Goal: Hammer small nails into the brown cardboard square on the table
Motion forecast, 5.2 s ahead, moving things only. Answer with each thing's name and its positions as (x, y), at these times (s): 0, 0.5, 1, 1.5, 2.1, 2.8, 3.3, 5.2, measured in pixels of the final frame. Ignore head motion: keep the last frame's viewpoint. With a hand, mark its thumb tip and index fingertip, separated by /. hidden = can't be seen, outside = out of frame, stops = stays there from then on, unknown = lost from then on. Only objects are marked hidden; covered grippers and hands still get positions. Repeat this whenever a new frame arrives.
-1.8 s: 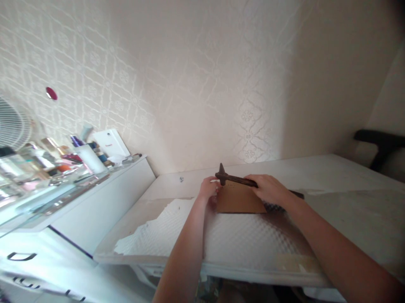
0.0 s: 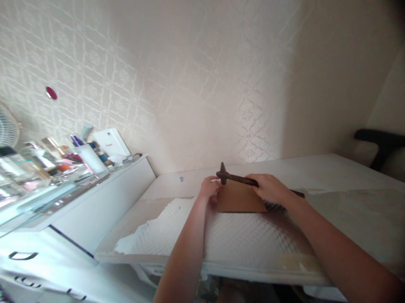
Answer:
hammer with dark wooden handle: (249, 181) (250, 180) (250, 181) (251, 180) (250, 181) (256, 177) (265, 178) (269, 184)
right hand: (255, 187)/(243, 182) (254, 186)/(244, 181) (254, 186)/(244, 182) (254, 186)/(244, 181) (255, 187)/(243, 182) (257, 182)/(251, 171) (267, 182)/(265, 178) (261, 179)/(252, 175)

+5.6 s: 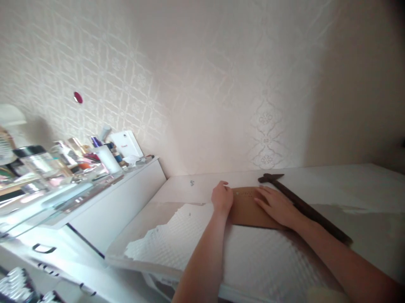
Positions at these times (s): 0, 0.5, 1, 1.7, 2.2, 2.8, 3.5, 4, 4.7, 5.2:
small metal nail: hidden hidden hidden hidden hidden (189, 184) (223, 178) (235, 184) stops
left hand: (226, 189)/(228, 185) (189, 182)/(190, 180) (190, 182)/(190, 181) (191, 184)/(191, 183) (189, 184)/(189, 184) (188, 185)/(189, 186) (223, 176)/(224, 176) (236, 183)/(236, 183) (236, 186)/(237, 185) (236, 187)/(237, 187)

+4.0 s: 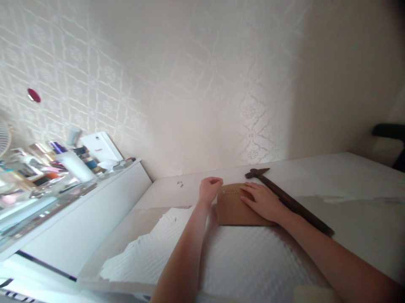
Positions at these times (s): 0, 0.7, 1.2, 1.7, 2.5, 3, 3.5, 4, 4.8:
hammer with dark wooden handle: (280, 194) (280, 194) (280, 194) (280, 194) (280, 194) (280, 194) (280, 194) (275, 186) (253, 187)
small metal nail: (222, 183) (223, 186) (224, 186) (225, 188) (226, 190) stops
left hand: (222, 183)/(223, 182) (223, 185)/(224, 184) (222, 186)/(224, 186) (224, 186)/(226, 186) (225, 190)/(228, 190) stops
right hand: (242, 197)/(240, 188) (243, 197)/(241, 189) (244, 197)/(241, 189) (244, 198)/(241, 189) (244, 197)/(241, 189) (244, 197)/(241, 189) (252, 188)/(249, 180) (275, 186)/(272, 176) (260, 191)/(243, 180)

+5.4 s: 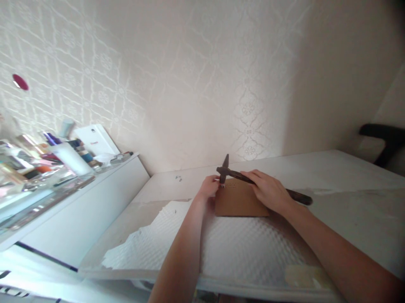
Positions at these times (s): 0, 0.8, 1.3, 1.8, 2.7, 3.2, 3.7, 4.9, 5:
left hand: (223, 184)/(225, 182) (222, 184)/(225, 181) (222, 184)/(225, 181) (224, 184)/(224, 180) (223, 185)/(224, 180) (223, 185)/(225, 181) (222, 184)/(225, 182) (228, 198)/(219, 182) unknown

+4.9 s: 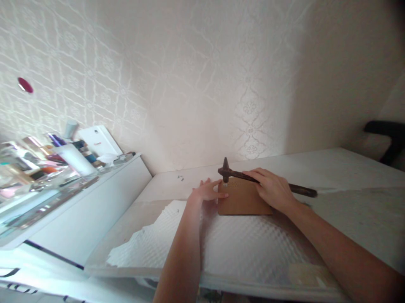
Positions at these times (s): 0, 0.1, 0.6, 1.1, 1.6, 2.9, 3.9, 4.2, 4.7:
hammer with dark wooden handle: (252, 179) (252, 178) (252, 180) (252, 180) (252, 180) (252, 180) (252, 179) (253, 179) (271, 173)
right hand: (259, 182)/(243, 172) (259, 181)/(243, 171) (259, 182)/(243, 174) (259, 183)/(243, 175) (260, 182)/(244, 174) (259, 183)/(243, 175) (259, 183)/(243, 174) (259, 182)/(244, 174) (271, 175)/(265, 166)

